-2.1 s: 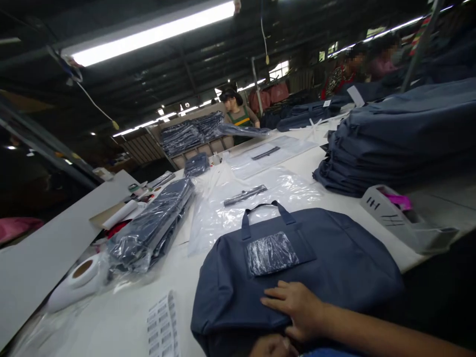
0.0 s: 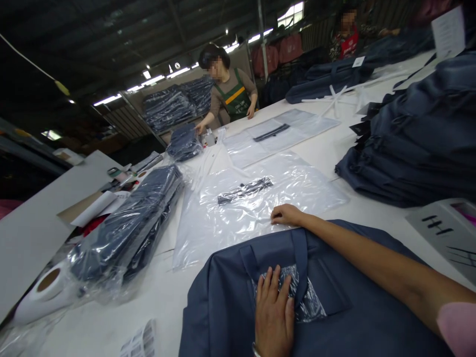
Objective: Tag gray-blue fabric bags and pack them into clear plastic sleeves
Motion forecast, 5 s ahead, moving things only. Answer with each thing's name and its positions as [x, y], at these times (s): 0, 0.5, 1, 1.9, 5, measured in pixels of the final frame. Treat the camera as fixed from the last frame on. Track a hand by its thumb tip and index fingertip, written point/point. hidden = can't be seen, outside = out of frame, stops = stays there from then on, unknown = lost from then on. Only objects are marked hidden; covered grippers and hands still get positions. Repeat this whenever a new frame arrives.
gray-blue fabric bag: [309, 297] [311, 296] [311, 278] [311, 278] [257, 290]
clear plastic sleeve: [251, 196] [254, 196] [255, 194] [252, 194] [257, 277]
left hand: [288, 301]/[292, 277] [266, 251]/[268, 238] [242, 210]/[244, 207] [214, 222]/[215, 218] outside/[191, 352]
right hand: [273, 223]/[274, 222] [271, 207]/[270, 209] [269, 212]/[268, 207] [301, 190]/[295, 190] unknown

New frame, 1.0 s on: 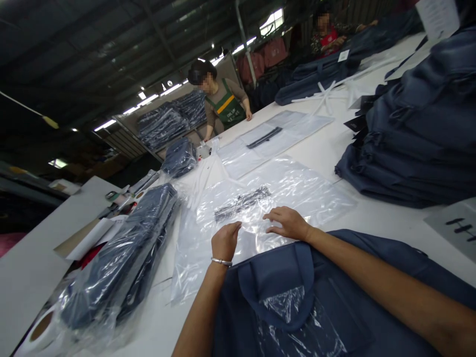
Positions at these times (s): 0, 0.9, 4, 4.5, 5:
gray-blue fabric bag: [327, 307] [327, 307] [262, 326] [269, 319] outside
clear plastic sleeve: [251, 206] [249, 207] [259, 316] [266, 308] outside
left hand: [238, 228]/[240, 224] [209, 244]/[211, 240] outside outside outside
right hand: [267, 228]/[266, 221] [299, 198]/[294, 198] unknown

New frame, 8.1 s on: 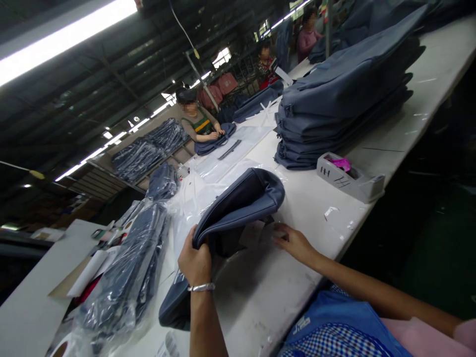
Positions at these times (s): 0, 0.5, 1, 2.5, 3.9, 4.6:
gray-blue fabric bag: [223, 228] [224, 229] [231, 238] [229, 233] [229, 231] [237, 238]
clear plastic sleeve: [227, 246] [227, 249] [235, 256] [234, 254] [234, 250] [246, 262]
left hand: [204, 238]/[196, 226] [206, 243]/[200, 228] [216, 257]/[210, 235] [213, 242]/[208, 227] [213, 245]/[208, 224] [226, 251]/[217, 224]
right hand: [274, 240]/[275, 230] [261, 235]/[254, 234] [279, 251]/[267, 240] [278, 261]/[269, 262] [241, 281]/[238, 285] [280, 239]/[281, 243]

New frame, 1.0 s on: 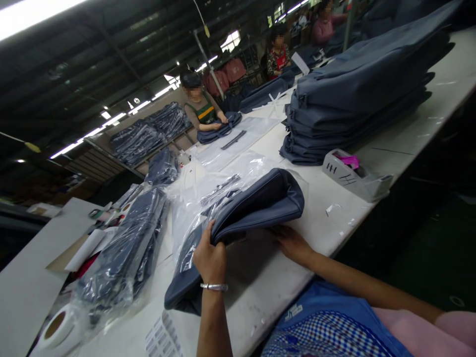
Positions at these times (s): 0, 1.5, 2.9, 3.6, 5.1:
gray-blue fabric bag: [232, 226] [231, 220] [231, 218] [239, 226] [243, 246]
clear plastic sleeve: [234, 243] [234, 241] [234, 238] [246, 249] [243, 251]
left hand: [216, 242]/[212, 221] [214, 228]/[210, 212] [214, 230]/[210, 210] [228, 237]/[220, 210] [253, 267]/[255, 242]
right hand: [277, 242]/[266, 230] [276, 251]/[267, 252] [237, 267]/[234, 271] [280, 230]/[280, 234] [278, 266]/[281, 272]

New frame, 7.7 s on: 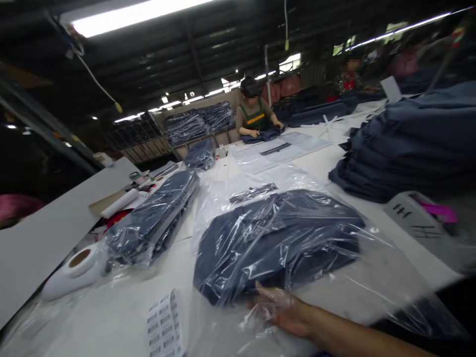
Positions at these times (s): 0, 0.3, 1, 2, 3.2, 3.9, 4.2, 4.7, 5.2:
gray-blue fabric bag: [275, 243] [276, 243] [278, 243] [280, 243] [286, 247] [286, 247] [286, 247] [280, 246] [278, 247]
clear plastic sleeve: [286, 268] [278, 268] [274, 268] [281, 265] [289, 264] [291, 267] [286, 275] [284, 275] [286, 279]
right hand: [259, 287]/[256, 298] [313, 304]/[305, 294] [326, 287]/[322, 286] outside [327, 319]/[310, 305] [297, 313]/[283, 300] [372, 352]/[347, 329] [346, 255]/[329, 244] [380, 274]/[353, 271]

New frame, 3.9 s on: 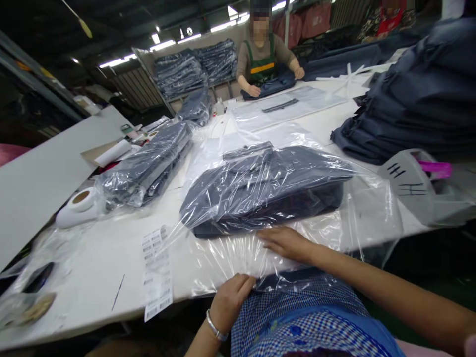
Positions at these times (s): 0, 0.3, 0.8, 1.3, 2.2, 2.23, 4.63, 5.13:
gray-blue fabric bag: [264, 190] [264, 190] [259, 190] [258, 193] [259, 195] [258, 195] [240, 196] [240, 196]
clear plastic sleeve: [271, 216] [265, 221] [262, 218] [264, 223] [263, 224] [262, 223] [245, 212] [245, 212]
left hand: [249, 286]/[255, 280] [255, 294]/[257, 284] [226, 224]/[242, 207] [246, 249]/[252, 234] [216, 219]/[210, 203] [217, 220]/[211, 204] unknown
right hand: [266, 244]/[257, 235] [321, 271]/[304, 256] [321, 201]/[305, 187] [348, 219]/[324, 216] [317, 199]/[316, 179] [317, 199]/[316, 179] unknown

